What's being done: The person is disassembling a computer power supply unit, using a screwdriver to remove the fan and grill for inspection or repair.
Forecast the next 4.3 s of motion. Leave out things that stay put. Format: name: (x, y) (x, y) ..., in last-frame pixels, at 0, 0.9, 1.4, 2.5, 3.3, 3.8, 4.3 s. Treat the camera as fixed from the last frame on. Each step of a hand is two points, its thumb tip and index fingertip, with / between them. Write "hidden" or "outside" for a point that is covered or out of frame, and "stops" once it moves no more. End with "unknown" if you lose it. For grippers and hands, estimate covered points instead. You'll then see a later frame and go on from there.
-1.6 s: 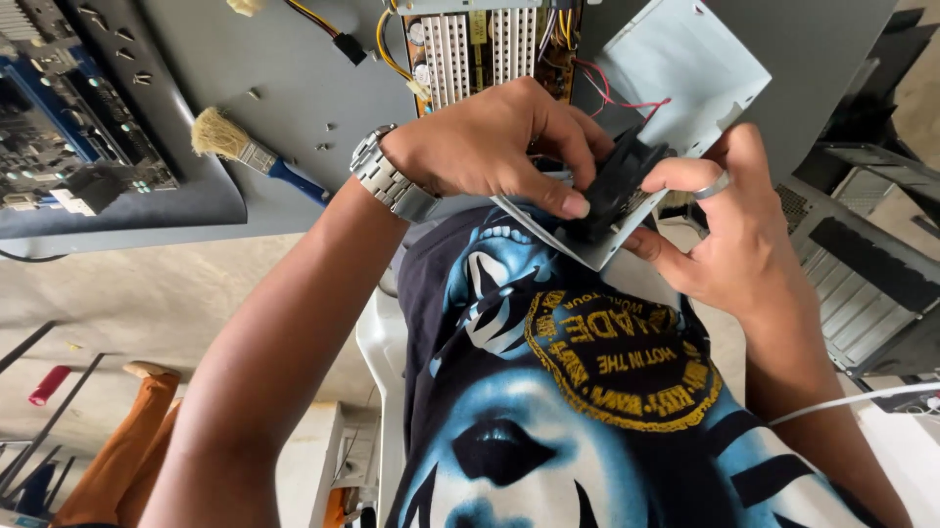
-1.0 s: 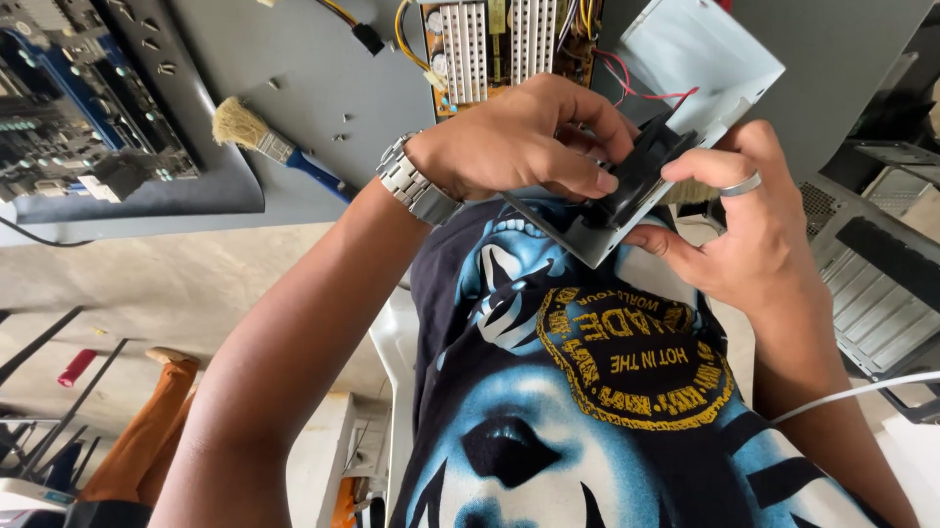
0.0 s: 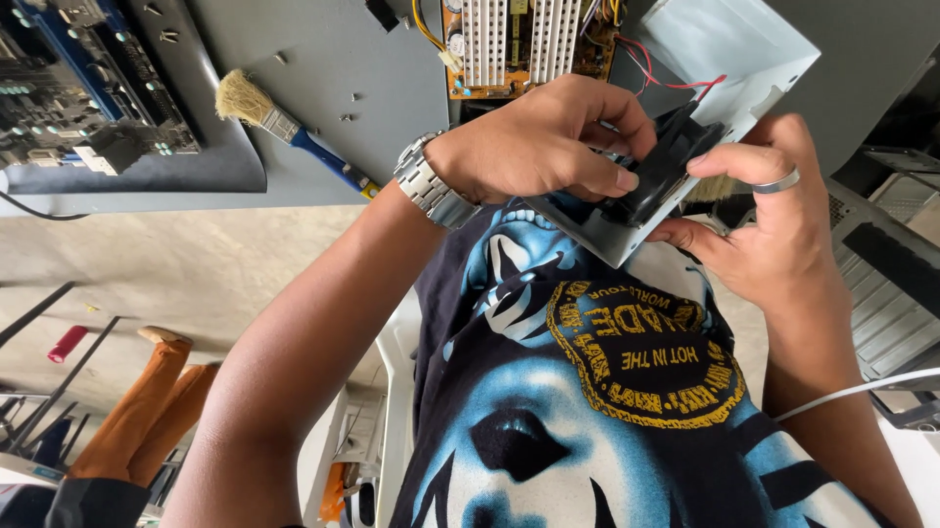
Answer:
gray metal power supply cover: (705, 114) (713, 116) (702, 111) (692, 119) (685, 136) (688, 150) (689, 156)
black cooling fan: (664, 161) (654, 181) (638, 178) (627, 176) (620, 183) stops
left hand: (630, 184)/(638, 166) (616, 267)/(643, 160) (590, 243)/(623, 156) (591, 240)/(609, 157) (586, 241)/(602, 159) (592, 247)/(610, 164) (591, 246)/(608, 162)
right hand: (647, 234)/(702, 166) (636, 221)/(694, 170) (613, 231)/(663, 164) outside (777, 394)/(801, 355) (790, 400)/(822, 363) (781, 388)/(813, 353)

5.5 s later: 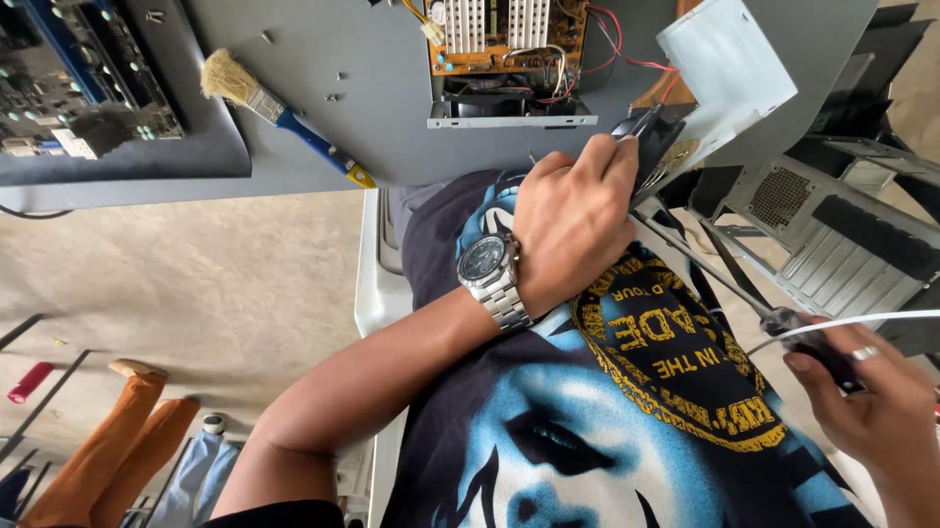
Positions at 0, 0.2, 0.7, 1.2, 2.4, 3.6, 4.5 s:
gray metal power supply cover: (708, 110) (704, 118) (712, 132) (687, 154) (668, 128) (652, 91) (639, 132)
black cooling fan: (651, 144) (650, 156) (642, 176) (620, 192) (619, 179) (591, 126) (604, 160)
round wire fan grill: hidden hidden hidden hidden hidden (627, 152) (604, 193)
long screwdriver with dark translucent handle: (770, 314) (754, 329) (743, 331) (726, 343) (730, 317) hidden outside
left hand: (612, 208)/(625, 170) (605, 207)/(626, 166) (585, 241)/(612, 172) (582, 267)/(617, 169) (604, 260)/(607, 172) (576, 205)/(580, 126) (571, 153)/(597, 90)
right hand: (790, 363)/(797, 336) (787, 382)/(786, 339) (754, 368)/(772, 342) (746, 393)/(781, 365) (755, 366)/(763, 326) unknown

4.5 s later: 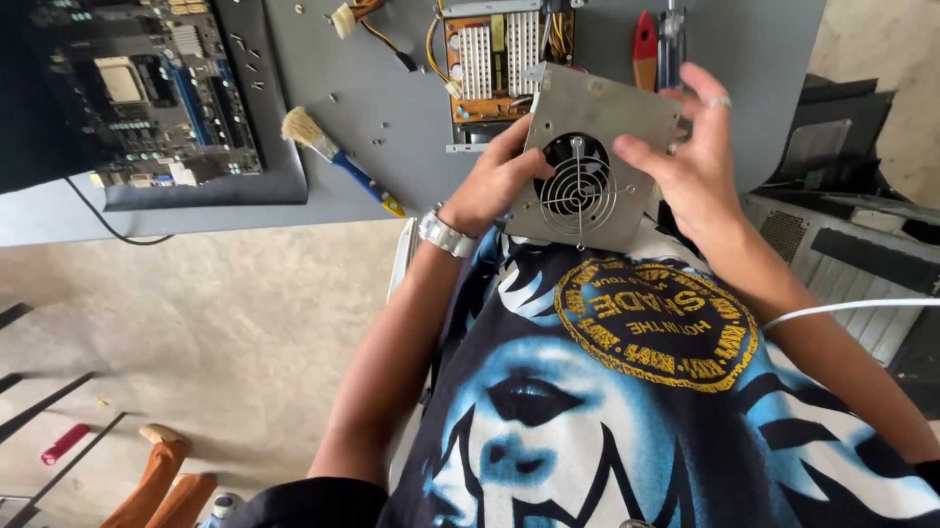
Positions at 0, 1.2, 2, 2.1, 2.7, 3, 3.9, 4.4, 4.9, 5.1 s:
gray metal power supply cover: (599, 147) (589, 161) (594, 163) (597, 167) (598, 169) (594, 167) (595, 152) stops
black cooling fan: (574, 170) (571, 184) (573, 187) (575, 189) (575, 189) (573, 190) (581, 175) stops
round wire fan grill: (577, 197) (576, 202) (579, 203) (580, 203) (575, 191) (573, 191) (583, 176) stops
long screwdriver with dark translucent handle: (671, 26) (671, 26) (671, 26) (671, 26) (671, 26) (671, 26) (671, 26) (678, 21) (759, 184) (751, 224)
small silver screw: hidden hidden hidden hidden hidden hidden hidden hidden (530, 122) (558, 170)
left hand: (546, 163)/(564, 119) (570, 159)/(553, 118) (574, 163)/(554, 123) (575, 165)/(556, 124) (573, 165)/(557, 127) (569, 166)/(555, 129) (366, 152)/(361, 140) (329, 99)/(323, 101) (518, 140)/(517, 107) (551, 183)/(557, 164)
right hand: (621, 146)/(678, 72) (611, 168)/(620, 134) (599, 188)/(626, 132) (597, 183)/(630, 132) (588, 161)/(615, 138) (585, 158)/(602, 142) (708, 89)/(635, 117) (675, 66)/(705, 69) (790, 219)/(800, 167) (789, 261)/(799, 206)

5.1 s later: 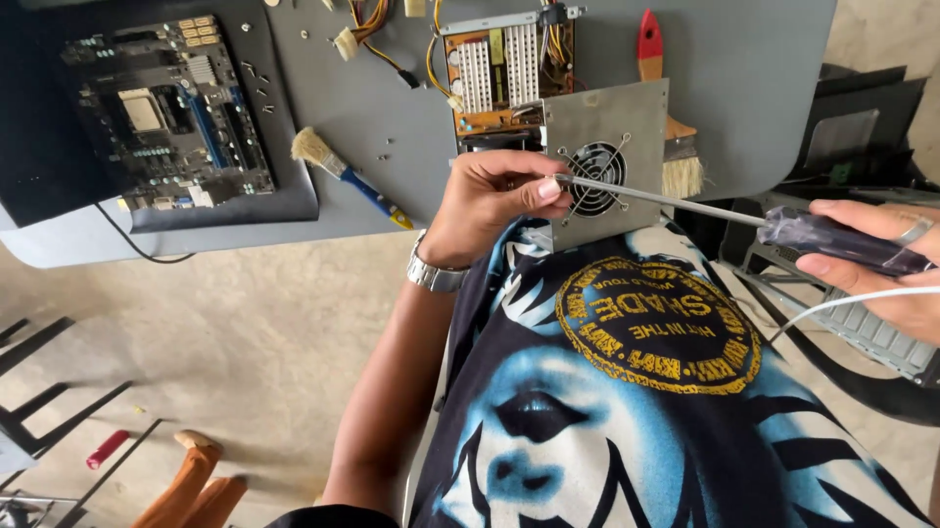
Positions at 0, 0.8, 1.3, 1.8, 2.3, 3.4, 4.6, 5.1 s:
gray metal power supply cover: (608, 158) (608, 158) (615, 163) (620, 158) (619, 160) (621, 175) (567, 221) (600, 182)
round wire fan grill: (595, 179) (595, 179) (605, 181) (606, 179) (606, 179) (610, 185) (564, 222) (579, 206)
long screwdriver with dark translucent handle: (767, 223) (771, 243) (789, 191) (798, 181) (803, 189) (796, 187) (718, 285) (725, 255)
small silver screw: (561, 177) (589, 217) (585, 153) (591, 149) (591, 151) hidden hidden hidden
left hand: (554, 190)/(560, 171) (589, 230)/(596, 206) (590, 168)/(570, 161) (583, 162)/(567, 139) (579, 165)/(566, 151) (597, 164)/(571, 174) (571, 199)/(545, 195) (588, 179)/(558, 162)
right hand: (809, 260)/(818, 203) (815, 269)/(806, 232) (832, 215)/(840, 172) (843, 207)/(853, 161) (846, 211)/(856, 170) (843, 208)/(870, 209) (732, 338)/(755, 275) (741, 286)/(757, 269)

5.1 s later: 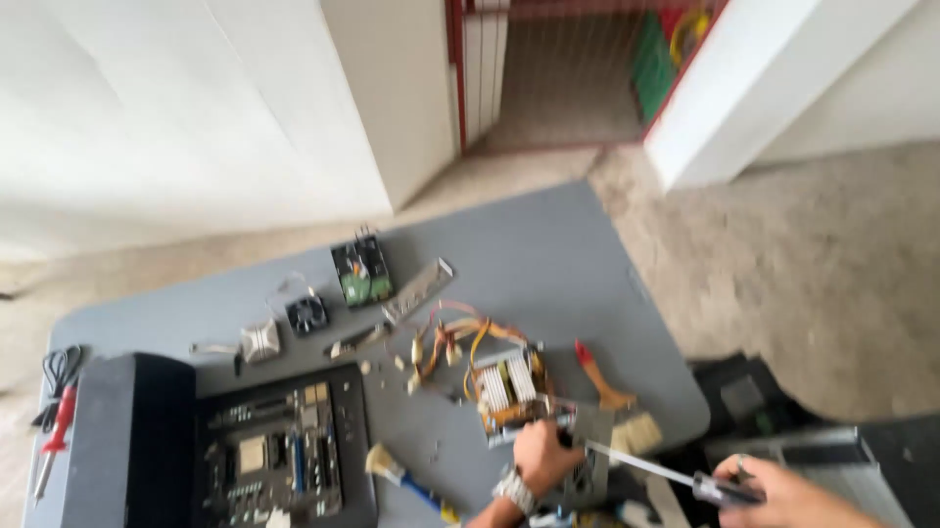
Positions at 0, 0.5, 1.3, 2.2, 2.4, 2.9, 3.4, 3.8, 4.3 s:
long screwdriver with dark translucent handle: (696, 483) (612, 465) (672, 462) (736, 464) (723, 474) (708, 462) (643, 430) (635, 429) (656, 448)
small silver screw: hidden hidden hidden hidden hidden hidden (499, 386) (497, 397) (529, 448)
left hand: (582, 450)/(557, 445) (577, 453)/(553, 451) (423, 432)/(422, 416) (403, 391)/(401, 386) (450, 410)/(447, 404) (459, 404)/(455, 409) (489, 404)/(492, 386) (489, 409)/(492, 392) (520, 457)/(525, 445)
right hand: (724, 507)/(725, 490) (785, 490)/(774, 463) (700, 500)/(685, 460) (769, 501)/(758, 461) (753, 508)/(746, 475) (736, 498)/(727, 462) (673, 464)/(656, 415) (667, 459)/(649, 415) (689, 469)/(659, 432)

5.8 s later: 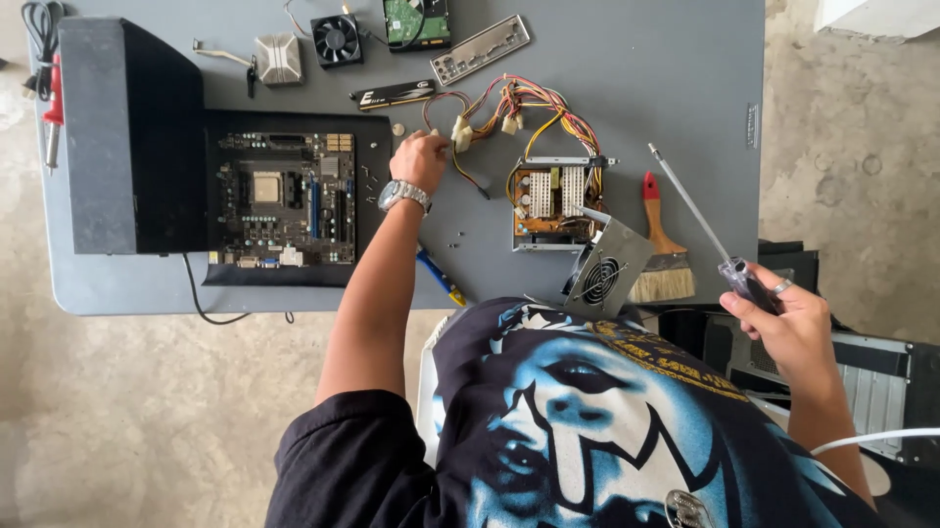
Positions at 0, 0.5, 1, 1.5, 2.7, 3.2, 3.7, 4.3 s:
gray metal power supply cover: (609, 267) (609, 267) (610, 269) (607, 272) (606, 276) (607, 273) (599, 250) (595, 227)
black cooling fan: (596, 279) (596, 279) (596, 276) (594, 279) (592, 284) (593, 283) (585, 256) (582, 234)
round wire fan grill: (599, 280) (599, 280) (597, 277) (595, 279) (596, 286) (597, 284) (586, 257) (584, 235)
long screwdriver with dark translucent handle: (730, 264) (781, 342) (736, 350) (732, 346) (736, 320) (733, 323) (725, 285) (723, 259)
small silver screw: (652, 147) (677, 247) (644, 266) (638, 265) (629, 271) (628, 265) (625, 241) (619, 219)
left hand: (440, 152)/(452, 143) (447, 159)/(442, 159) (623, 266)/(563, 262) (616, 268)/(571, 272) (613, 275)/(574, 279) (612, 274)/(572, 282) (605, 243)/(562, 247) (600, 219)/(558, 225)
right hand: (727, 296)/(742, 263) (781, 372)/(799, 353) (739, 378)/(749, 362) (736, 372)/(746, 354) (767, 349)/(778, 329) (758, 353)/(786, 338) (751, 317)/(778, 289) (752, 288)/(769, 258)

